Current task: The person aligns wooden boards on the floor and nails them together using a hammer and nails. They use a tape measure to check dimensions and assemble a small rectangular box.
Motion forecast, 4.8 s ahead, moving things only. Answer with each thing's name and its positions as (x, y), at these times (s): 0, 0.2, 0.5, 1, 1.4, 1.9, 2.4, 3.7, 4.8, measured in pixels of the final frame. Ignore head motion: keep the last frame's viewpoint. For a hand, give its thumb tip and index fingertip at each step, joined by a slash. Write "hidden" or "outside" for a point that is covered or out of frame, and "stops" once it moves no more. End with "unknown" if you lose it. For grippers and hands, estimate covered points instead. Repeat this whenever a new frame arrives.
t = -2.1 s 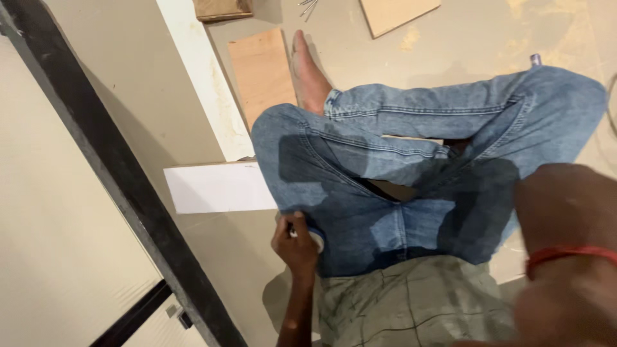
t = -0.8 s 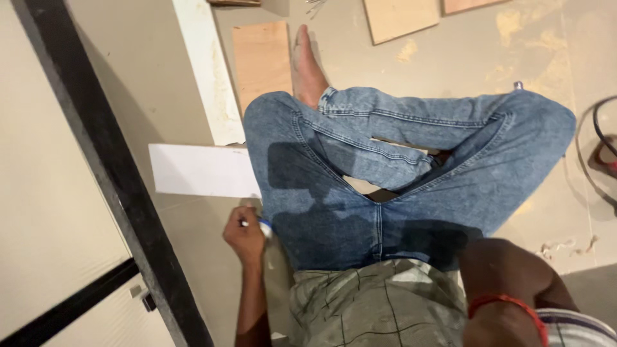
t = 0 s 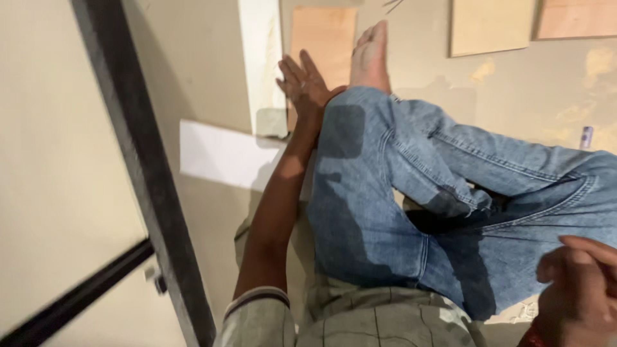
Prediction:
white-faced plywood board: (323, 46) (323, 46) (323, 46) (267, 32) (329, 22) outside outside (597, 123) (589, 123)
pinkish plywood board: (577, 17) (577, 17) (577, 17) (577, 17) (577, 17) (577, 17) (614, 21) (568, 67) (583, 76)
brown paper scrap: hidden hidden hidden (281, 50) (268, 56) outside outside outside (577, 101)
left hand: (345, 87)/(297, 52) (350, 90)/(299, 50) (354, 73)/(298, 37) (263, 35)/(266, 15) (342, 39)/(352, 18) (550, 75)/(560, 21) (587, 20)/(568, 17) (468, 118)/(457, 64) (461, 119)/(459, 53)
right hand: (571, 256)/(559, 248) (538, 219)/(525, 215) (491, 210)/(483, 202) (510, 202)/(500, 198) (478, 168)/(466, 150) outside outside outside (604, 135)/(611, 134)

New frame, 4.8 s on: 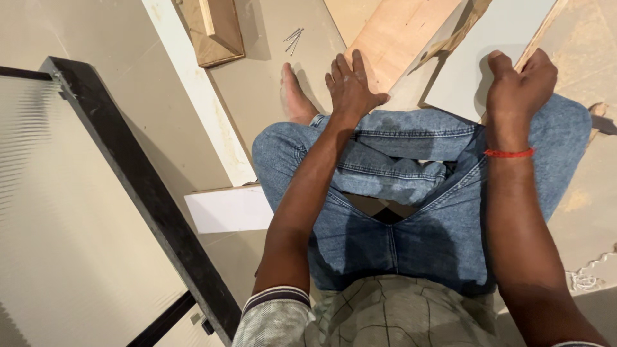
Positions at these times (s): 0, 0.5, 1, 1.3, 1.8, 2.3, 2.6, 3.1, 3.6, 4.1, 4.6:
white-faced plywood board: (492, 50) (489, 58) (486, 62) (455, 64) (459, 60) (477, 60) (478, 59) (474, 28) (366, 38) (358, 41) (383, 46)
pinkish plywood board: (403, 37) (407, 44) (423, 42) (423, 42) (423, 42) (451, 38) (474, 19) (405, 47) (338, 46) (314, 66) (373, 64)
brown paper scrap: (439, 48) (437, 48) (435, 47) (392, 65) (277, 40) stops
left hand: (388, 100)/(353, 50) (378, 87)/(339, 51) (378, 59)/(358, 45) (401, 65)/(389, 37) (324, 54)/(295, 49) (363, 72)/(349, 79) (361, 68)/(366, 53) (359, 58)/(377, 59) (348, 54)/(376, 50) (338, 54)/(316, 40) (363, 56)/(334, 37)
right hand: (496, 59)/(502, 55) (500, 54)/(506, 57) (499, 58)/(501, 55) (469, 76)/(465, 70) (470, 69)/(471, 66) (485, 63)/(489, 72) (486, 64)/(490, 68) (449, 50)/(460, 45) (366, 70)/(396, 63) (399, 74)/(399, 55) (411, 70)/(411, 54)

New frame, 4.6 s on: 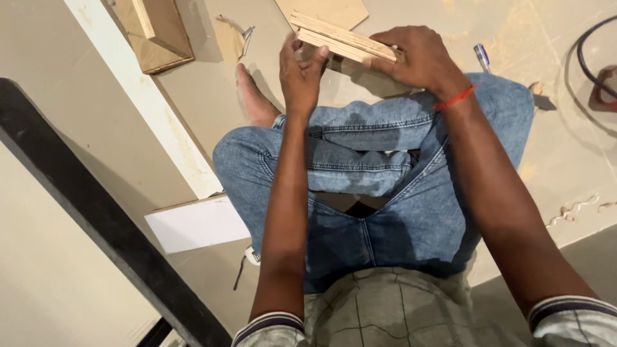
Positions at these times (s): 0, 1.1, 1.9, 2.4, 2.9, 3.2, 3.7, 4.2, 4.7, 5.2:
white-faced plywood board: (345, 36) (375, 37) (358, 24) (355, 29) (369, 26) (369, 29) (364, 32) (361, 34) (366, 41) (366, 39)
pinkish plywood board: (342, 51) (414, 73) (403, 69) (418, 64) (421, 68) (412, 70) (413, 71) (416, 72) (377, 85) (358, 84)
left hand: (326, 48)/(294, 30) (337, 72)/(314, 62) (307, 66)/(299, 52) (312, 73)/(302, 52) (316, 69)/(294, 24) (312, 62)/(302, 22) (308, 58)/(306, 29) stops
right hand: (375, 58)/(373, 43) (407, 42)/(438, 36) (421, 16)/(426, 4) (413, 21)/outside (426, 27)/(430, 5) (426, 28)/(430, 4) (425, 30)/(431, 21) (425, 28)/(429, 41) (424, 31)/(426, 37) (419, 47)/(425, 27)

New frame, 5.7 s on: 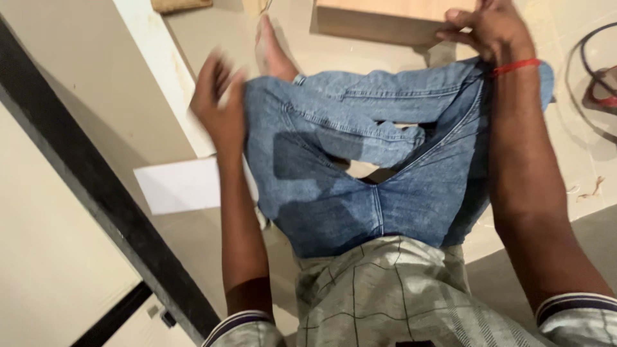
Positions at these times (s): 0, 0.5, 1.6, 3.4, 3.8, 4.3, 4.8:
white-faced plywood board: (395, 8) hidden outside hidden hidden hidden hidden
tape measure: (261, 220) (257, 219) hidden outside outside outside outside
left hand: (243, 80)/(219, 62) (273, 222)/(250, 208) outside outside outside outside outside

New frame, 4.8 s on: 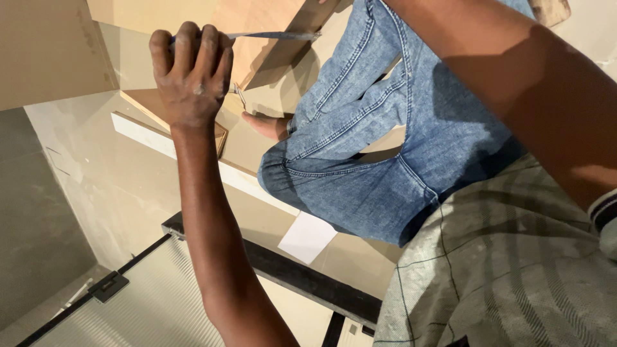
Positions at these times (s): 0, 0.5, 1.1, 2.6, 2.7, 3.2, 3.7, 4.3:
white-faced plywood board: hidden (254, 19) outside outside outside outside (249, 0) outside
pinkish plywood board: hidden (285, 41) (287, 17) (271, 12) (267, 7) (276, 11) (296, 25) (291, 27)
tape measure: (185, 42) (170, 44) (224, 177) (245, 200) stops
left hand: (213, 43)/(213, 46) (207, 38)/(209, 37) (231, 156)/(228, 158) (224, 69)/(203, 57) (221, 68)/(203, 57) (227, 64)/(215, 54) (247, 74)/(233, 69) (244, 77)/(234, 72)

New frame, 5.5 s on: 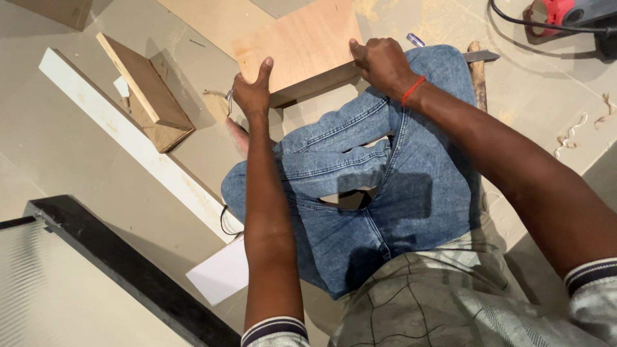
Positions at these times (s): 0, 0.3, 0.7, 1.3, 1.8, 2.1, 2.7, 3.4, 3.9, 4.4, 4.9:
white-faced plywood board: (297, 46) (298, 51) (296, 52) (302, 51) (301, 50) (295, 47) (311, 61) (304, 52) (297, 50) (292, 54) (290, 57)
wooden-handled hammer: (478, 79) (478, 79) (478, 79) (480, 86) (455, 59) (377, 41) (388, 46) (385, 42) (385, 42) (383, 43) (381, 46)
steel nail: hidden hidden hidden hidden hidden hidden hidden (225, 95) (338, 54) stops
left hand: (271, 59)/(256, 71) (270, 61)/(256, 73) (270, 63)/(255, 70) (273, 61)/(258, 75) (273, 63)/(256, 75) (268, 62)/(253, 71) (248, 63)/(243, 65) (226, 97)/(221, 99) (339, 57)/(340, 50) (344, 53)/(345, 49) (344, 55)/(344, 50)
right hand: (357, 56)/(356, 51) (357, 56)/(355, 57) (360, 69)/(361, 54) (483, 99)/(489, 103) (428, 43)/(438, 43) (356, 46)/(378, 39) (367, 54)/(385, 49) (366, 52)/(385, 47) (365, 49)/(385, 46) (364, 49)/(384, 39) (363, 49)/(383, 46)

